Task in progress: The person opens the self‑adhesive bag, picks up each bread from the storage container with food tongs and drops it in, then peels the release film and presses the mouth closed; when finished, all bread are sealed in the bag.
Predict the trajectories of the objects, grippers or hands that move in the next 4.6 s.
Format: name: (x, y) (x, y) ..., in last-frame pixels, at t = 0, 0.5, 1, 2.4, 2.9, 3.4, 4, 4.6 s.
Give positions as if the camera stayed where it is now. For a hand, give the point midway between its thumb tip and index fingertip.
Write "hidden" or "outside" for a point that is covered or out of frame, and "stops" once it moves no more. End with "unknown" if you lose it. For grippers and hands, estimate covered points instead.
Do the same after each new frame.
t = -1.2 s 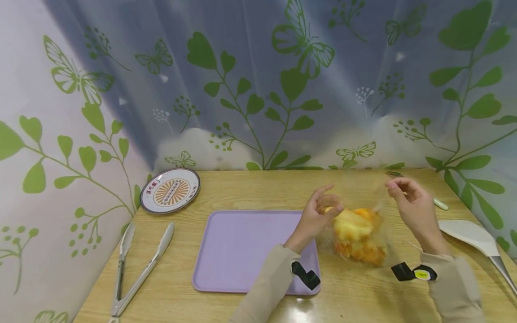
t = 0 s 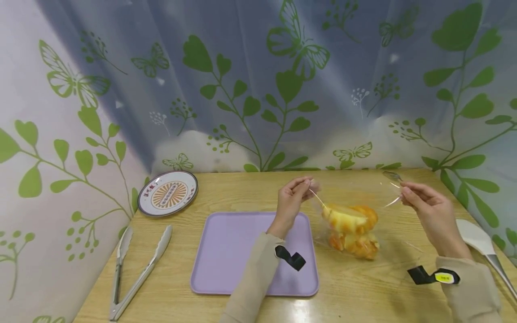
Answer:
clear plastic bag of bread: (354, 222) (353, 221) (354, 222) (352, 224) (352, 225) (351, 225) (349, 224) (359, 247)
left hand: (308, 178) (309, 180) (308, 189) (324, 193) (331, 194) (329, 196) (321, 195) (323, 195)
right hand: (395, 186) (395, 184) (397, 189) (345, 182) (342, 198) (373, 202) (382, 193) (384, 197)

